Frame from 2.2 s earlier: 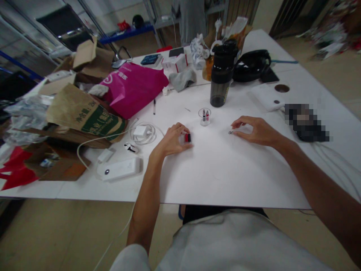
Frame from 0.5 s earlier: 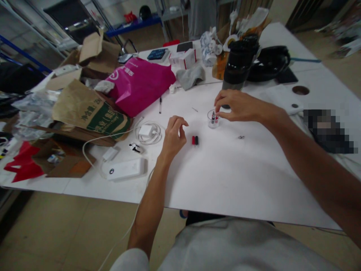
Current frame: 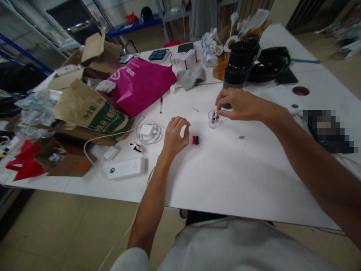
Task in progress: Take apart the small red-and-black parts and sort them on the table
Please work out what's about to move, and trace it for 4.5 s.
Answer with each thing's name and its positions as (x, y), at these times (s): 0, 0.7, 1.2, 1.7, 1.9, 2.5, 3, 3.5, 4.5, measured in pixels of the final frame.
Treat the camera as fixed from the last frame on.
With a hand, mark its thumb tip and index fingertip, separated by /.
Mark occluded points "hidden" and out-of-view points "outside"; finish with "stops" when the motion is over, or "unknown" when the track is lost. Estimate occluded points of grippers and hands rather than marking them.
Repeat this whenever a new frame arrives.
red plug sleeve: (217, 117) (218, 110) (201, 126) (219, 135) (222, 138) (223, 139) (221, 140) (201, 122) (194, 134)
small metal plug tip: hidden (223, 104) (206, 123) (229, 135) (232, 138) (233, 139) (227, 139) (242, 127) (253, 127)
left hand: (185, 128)/(189, 128) (197, 129)/(193, 129) (202, 131)/(200, 130) (215, 140)/(214, 138) (218, 143)/(215, 143) (219, 143)/(216, 144) (217, 142)/(220, 140) (198, 120)/(199, 121) (201, 141)/(194, 125)
right hand: (217, 114)/(215, 115) (222, 106)/(218, 106) (207, 126)/(203, 125) (226, 140)/(226, 137) (230, 142)/(229, 140) (231, 143)/(229, 141) (226, 143)/(223, 140) (242, 131)/(241, 128) (253, 128)/(252, 129)

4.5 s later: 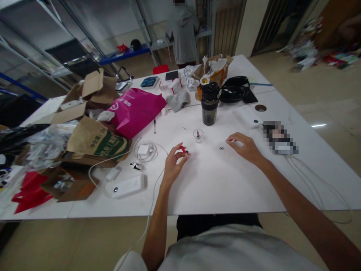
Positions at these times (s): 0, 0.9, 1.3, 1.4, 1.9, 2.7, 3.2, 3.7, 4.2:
left hand: (189, 156)/(183, 144) (192, 159)/(193, 148) (193, 160)/(193, 148) (193, 160)/(192, 148) (192, 160)/(191, 149) (191, 160)/(191, 148) (191, 161)/(191, 149) (191, 161)/(190, 148) (184, 152)/(182, 148)
right hand: (227, 142)/(227, 142) (227, 147)/(226, 144) (227, 148)/(225, 145) (227, 148)/(225, 145) (226, 149)/(225, 146) (225, 149)/(222, 146) (225, 149)/(223, 146) (227, 146)/(225, 140) (205, 129)/(201, 125)

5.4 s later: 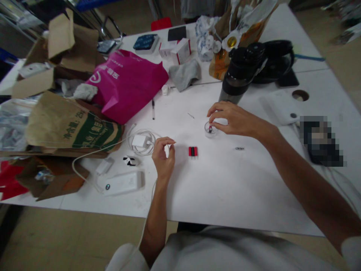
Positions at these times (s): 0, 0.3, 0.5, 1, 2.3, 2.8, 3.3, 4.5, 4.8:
red plug sleeve: (210, 128) (210, 128) (210, 128) (210, 128) (217, 116) (218, 167) (224, 179) stops
small metal plug tip: hidden hidden hidden hidden (221, 113) (225, 165) (233, 178) (230, 180) (229, 179)
left hand: (174, 143)/(173, 145) (175, 142)/(174, 146) (175, 143)/(174, 146) (176, 143)/(176, 145) (176, 145)/(173, 142) (218, 174)/(217, 167) (218, 183)/(221, 176) (219, 183)/(220, 178) (219, 183)/(221, 180)
right hand: (211, 124)/(209, 127) (212, 124)/(209, 127) (212, 125)/(209, 127) (211, 124)/(209, 126) (223, 117)/(219, 118) (227, 166)/(225, 164) (236, 182)/(232, 178) (231, 185)/(227, 176) (230, 184)/(227, 176)

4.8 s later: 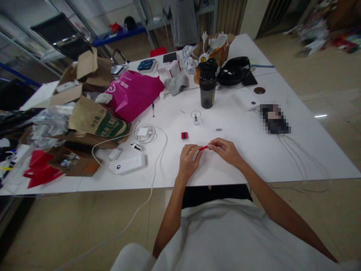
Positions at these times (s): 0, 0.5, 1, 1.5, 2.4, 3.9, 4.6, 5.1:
red plug sleeve: (204, 148) (203, 148) (188, 141) (186, 142) (191, 134) stops
small metal plug tip: (209, 146) (208, 145) (215, 137) (218, 136) (223, 128) stops
left hand: (202, 151)/(203, 148) (203, 151)/(205, 147) (190, 145)/(187, 139) (192, 147)/(182, 136) (193, 140)/(192, 130) (192, 141)/(190, 131) stops
right hand: (208, 147)/(208, 146) (210, 146)/(209, 146) (216, 140)/(218, 138) (218, 138)/(218, 138) (224, 129)/(224, 128) (222, 130)/(222, 128) (222, 130)/(222, 129) (224, 128)/(224, 125)

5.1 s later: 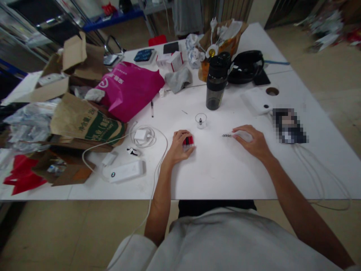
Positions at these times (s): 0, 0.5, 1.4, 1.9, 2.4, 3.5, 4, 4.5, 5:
black plug sleeve: (201, 121) (201, 121) (202, 115) (215, 137) (213, 145) (206, 148) (205, 148) (204, 149) (206, 153)
small metal plug tip: (201, 118) (201, 118) (205, 111) (220, 133) (218, 141) (213, 146) (211, 146) (211, 147) (211, 149)
left hand: (194, 147)/(193, 137) (194, 148)/(193, 136) (189, 142)/(185, 132) (195, 148)/(193, 139) (194, 145)/(193, 141) (203, 152)/(203, 150) (205, 152)/(202, 148) (206, 154)/(207, 150) (206, 155)/(208, 150)
right hand: (233, 135)/(233, 132) (207, 116)/(205, 112) (202, 113)/(202, 113) (220, 131)/(220, 133) (217, 140)/(218, 141) (213, 147)/(213, 151) (212, 151)/(210, 147) (211, 150)/(210, 149) (213, 153)/(211, 150)

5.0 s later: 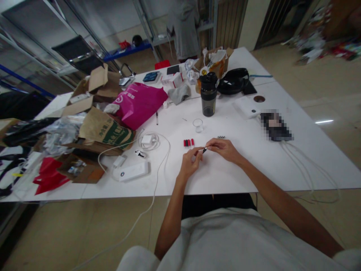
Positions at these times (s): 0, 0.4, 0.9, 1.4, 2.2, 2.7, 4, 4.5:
black plug sleeve: (203, 151) (204, 156) (194, 142) (193, 142) (196, 141) (197, 140) (194, 141) (193, 141)
small metal plug tip: (207, 148) (214, 142) (226, 134) stops
left hand: (202, 152)/(205, 149) (203, 153)/(209, 151) (196, 148)/(194, 138) (198, 150)/(192, 138) (199, 148)/(197, 137) (200, 147)/(198, 137) (197, 148)/(194, 138) (196, 149)/(194, 139)
right hand: (207, 149)/(207, 148) (216, 142)/(215, 141) (226, 134)/(226, 136) stops

